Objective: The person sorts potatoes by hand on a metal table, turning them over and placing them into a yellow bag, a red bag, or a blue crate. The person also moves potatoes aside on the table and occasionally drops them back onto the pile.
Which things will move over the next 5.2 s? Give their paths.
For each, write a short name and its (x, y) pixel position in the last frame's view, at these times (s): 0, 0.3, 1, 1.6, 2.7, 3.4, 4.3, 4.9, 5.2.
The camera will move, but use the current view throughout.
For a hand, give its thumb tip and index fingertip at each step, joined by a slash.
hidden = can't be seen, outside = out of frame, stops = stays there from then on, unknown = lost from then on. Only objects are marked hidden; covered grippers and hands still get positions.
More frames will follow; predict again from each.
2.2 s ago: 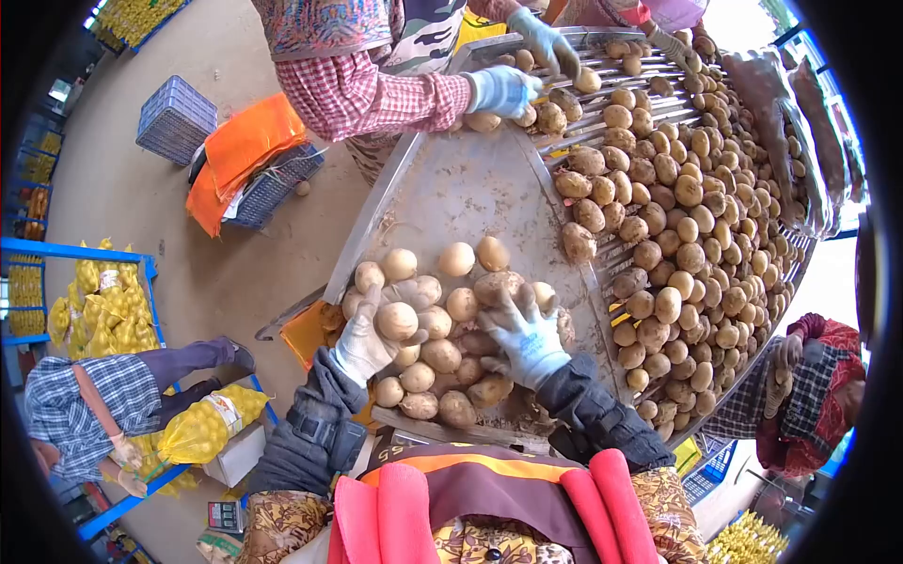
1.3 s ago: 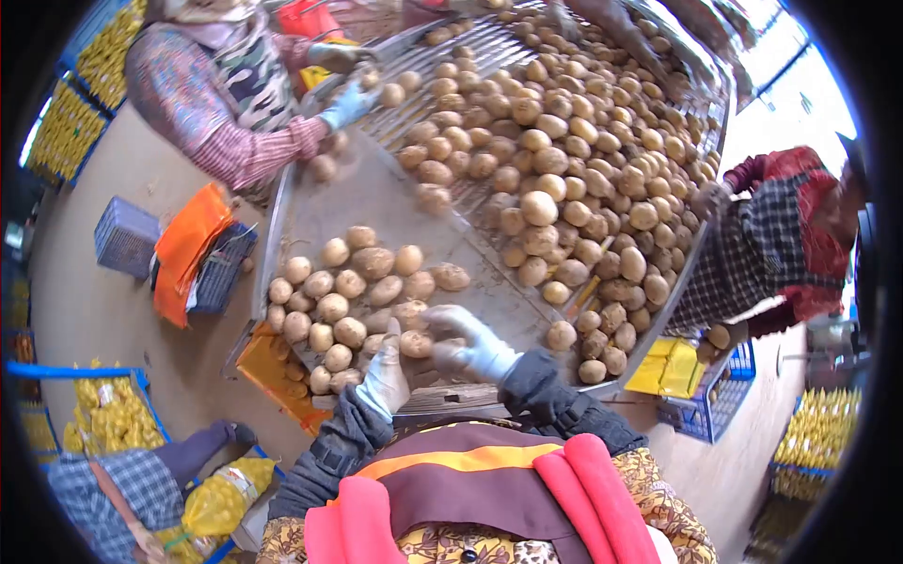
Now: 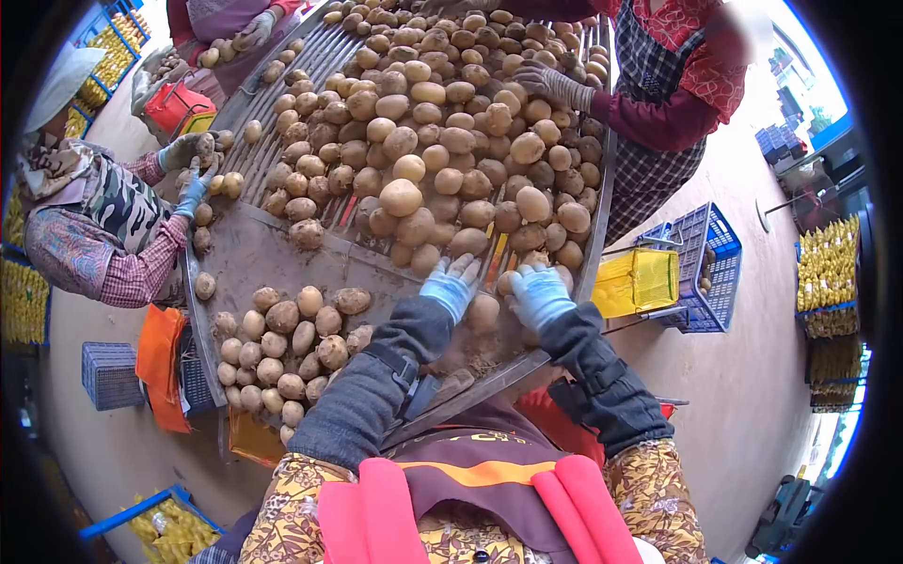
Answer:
large pale potato: hidden hidden hidden hidden (352, 359) (357, 365) (378, 360) (248, 447) hidden
small tan potato: hidden hidden hidden (355, 385) hidden (355, 412) (295, 455) (269, 472) (262, 461)
left hand: (464, 293)/(478, 273) (423, 343)/(427, 322) (358, 375)/(365, 367) (335, 349)/(367, 347) (363, 379)/(352, 332) (316, 349)/(385, 356) (343, 349)/(378, 346) (228, 454)/(252, 441) (221, 448)/(244, 428)
right hand: (516, 293)/(514, 278) (494, 287)/(493, 277) (372, 264)/(357, 222) (386, 321)/(376, 301) (363, 362)/(350, 332) (361, 343)/(351, 337) (379, 350)/(376, 332) (330, 359)/(324, 329) (353, 371)/(332, 336)

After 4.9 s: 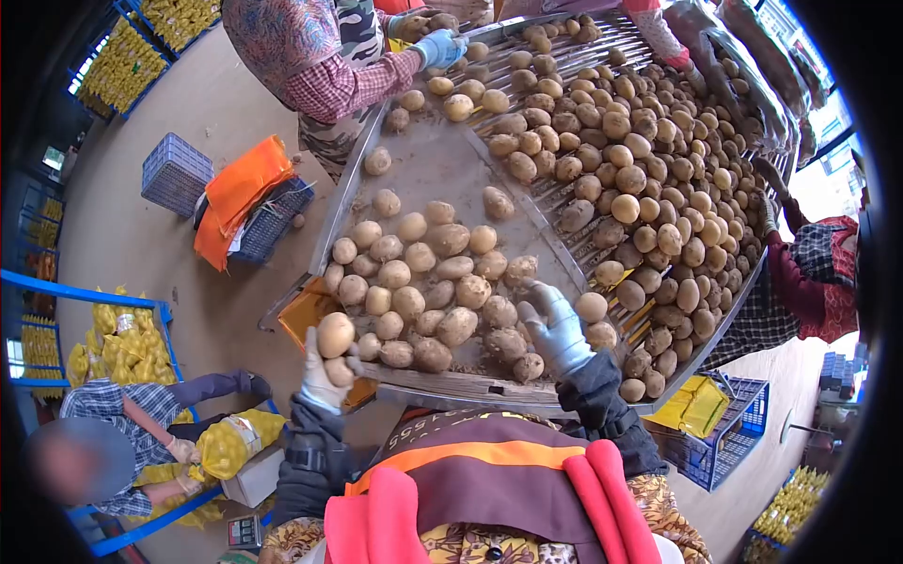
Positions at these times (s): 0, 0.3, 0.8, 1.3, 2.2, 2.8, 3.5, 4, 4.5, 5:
large oval potato: (601, 337) (601, 337) (601, 337) (601, 337) (528, 339) stops
left hand: (305, 327)/(342, 331) (305, 317)/(339, 313) (507, 329)/(527, 330) (541, 376)/(557, 339) (523, 311)/(542, 315) (501, 294)/(543, 322) (518, 310)/(548, 328) (521, 309)/(544, 325) (523, 309)/(547, 328) (512, 303)/(541, 330)
right hand: (517, 311)/(524, 282) (493, 330)/(497, 288) (609, 333)/(592, 326) (648, 539)/(636, 531) (541, 348)/(546, 307) (555, 335)/(562, 322) (539, 352)/(549, 342) (549, 341)/(559, 333) (545, 347)/(557, 339) (543, 348)/(554, 340)

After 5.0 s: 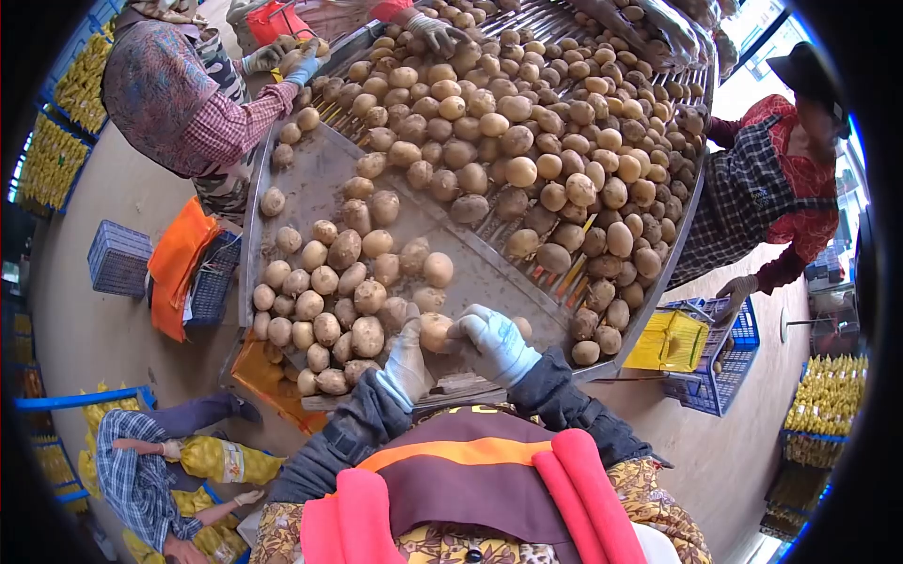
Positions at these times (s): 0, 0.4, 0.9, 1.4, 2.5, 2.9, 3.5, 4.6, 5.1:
large oval potato: (436, 333) (433, 337) (391, 358) (440, 345) (605, 363) (700, 362) hidden hidden hidden
smooth round potato: (437, 269) (437, 269) (440, 277) (511, 329) (605, 397) hidden hidden hidden hidden
left hand: (408, 307)/(451, 324) (404, 307)/(443, 322) (360, 326)/(391, 327) (421, 306)/(449, 312) (592, 357)/(588, 349) (547, 374)/(548, 369) (389, 390)/(385, 356) (305, 356)/(287, 337) (409, 368)/(380, 316)
right hand: (449, 345)/(457, 334) (454, 327)/(461, 316) (450, 278)/(433, 255) (513, 293)/(504, 300) (636, 358)/(608, 348) (709, 369)/(703, 358) (463, 373)/(428, 344) (325, 349)/(337, 318) (392, 348)/(391, 313)

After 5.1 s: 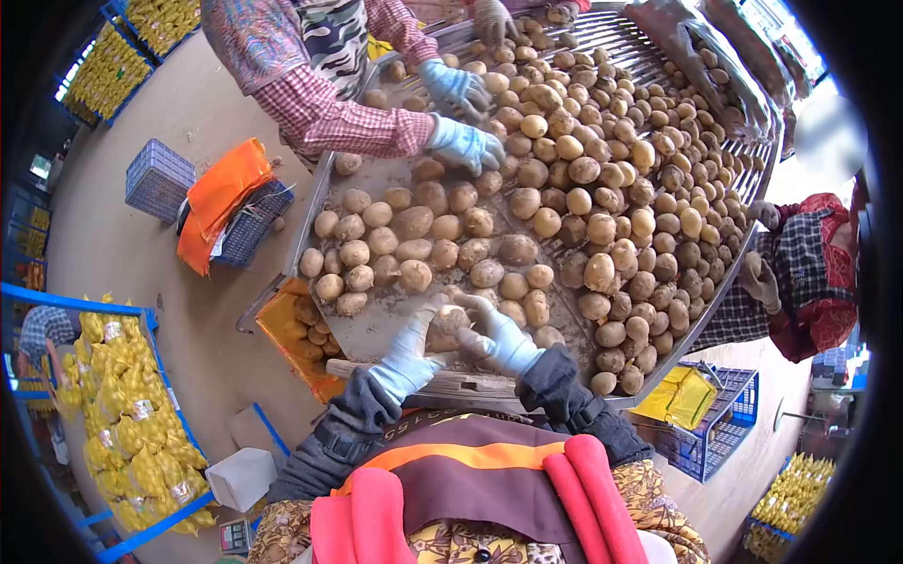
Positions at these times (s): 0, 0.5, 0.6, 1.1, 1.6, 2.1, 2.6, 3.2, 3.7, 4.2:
large muddy potato: (447, 327) (477, 332) (481, 333) (490, 323) (488, 338) (491, 366) (495, 368) (478, 326) (497, 322) (508, 319)
left hand: (458, 356)/(444, 298) (494, 349)/(480, 315) (491, 341)/(484, 317) (502, 335)/(490, 310) (507, 368)/(487, 309) (513, 412)/(534, 377) (507, 400)/(517, 358) (464, 298)/(495, 318) (478, 296)/(508, 312) (475, 295)/(504, 315)
right hand: (454, 331)/(456, 298) (469, 335)/(491, 316) (473, 334)/(492, 317) (485, 311)/(490, 302) (495, 317)/(496, 314) (496, 388)/(488, 342) (500, 351)/(503, 339) (599, 377)/(599, 389) (508, 333)/(514, 293) (520, 316)/(509, 289)

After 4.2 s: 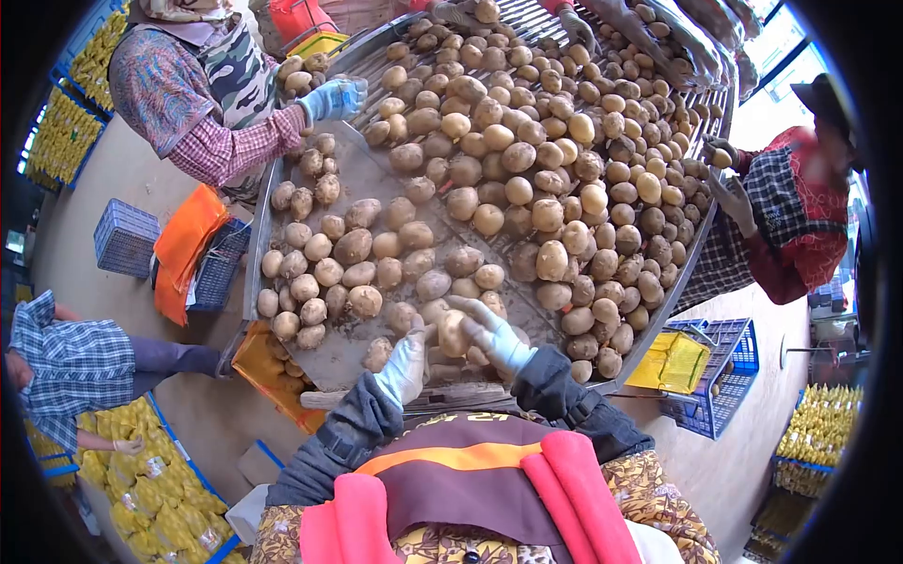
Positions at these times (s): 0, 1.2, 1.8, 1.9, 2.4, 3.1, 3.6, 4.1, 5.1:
large muddy potato: (453, 333) (702, 378) hidden hidden hidden hidden hidden hidden hidden
reddish oblong potato: hidden hidden hidden hidden hidden hidden hidden (367, 347) (617, 369)
left hand: (416, 314)/(454, 326) (502, 380)/(505, 372) (421, 396)/(422, 382) (399, 389)/(400, 379) (414, 370)/(410, 346) (295, 300)/(283, 286) (307, 289)/(298, 289) (340, 331)/(374, 341) (529, 342)/(542, 352)
right hand: (462, 329)/(450, 301) (709, 379)/(705, 369) (429, 301)/(436, 258) (406, 320)/(407, 274) (406, 262)/(405, 221) (403, 339)/(386, 306) (398, 343)/(375, 317) (379, 331)/(370, 320) (635, 373)/(623, 368)

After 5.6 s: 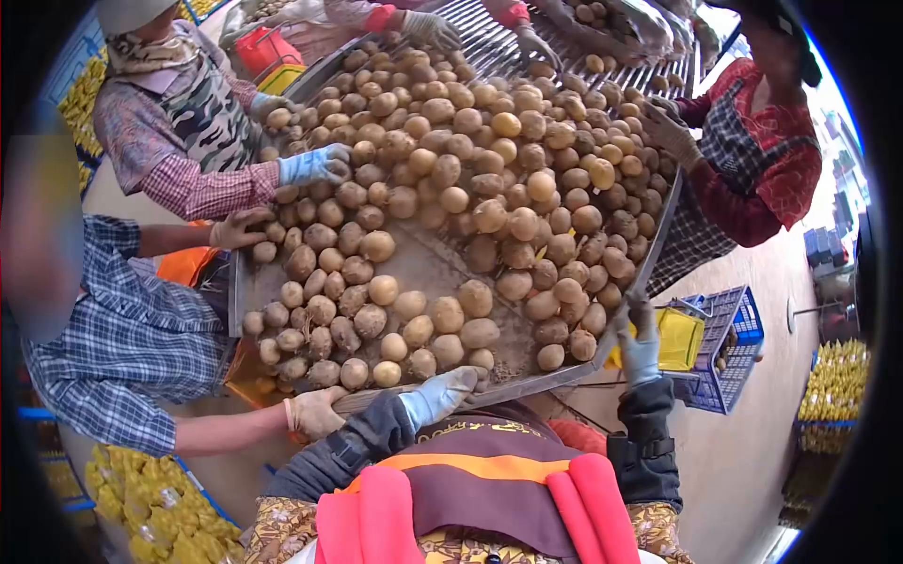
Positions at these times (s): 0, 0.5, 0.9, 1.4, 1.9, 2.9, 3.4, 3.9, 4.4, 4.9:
left hand: (473, 371)/(484, 379) (385, 403)/(395, 393) (386, 387)/(389, 372) (386, 365)/(375, 334) (349, 347)/(345, 324) (327, 360)/(309, 336) (335, 365)/(308, 337) (368, 349)/(352, 313) (353, 374)/(341, 350) (386, 387)/(374, 359)
right hand: (615, 322)/(634, 294) (391, 355)/(356, 332) (322, 339)/(297, 322) (362, 297)/(346, 264) (360, 210)/(356, 194) (357, 355)/(321, 348) (428, 327)/(410, 278) (408, 357)/(399, 310) (367, 308)/(348, 266) (296, 345)/(272, 325)

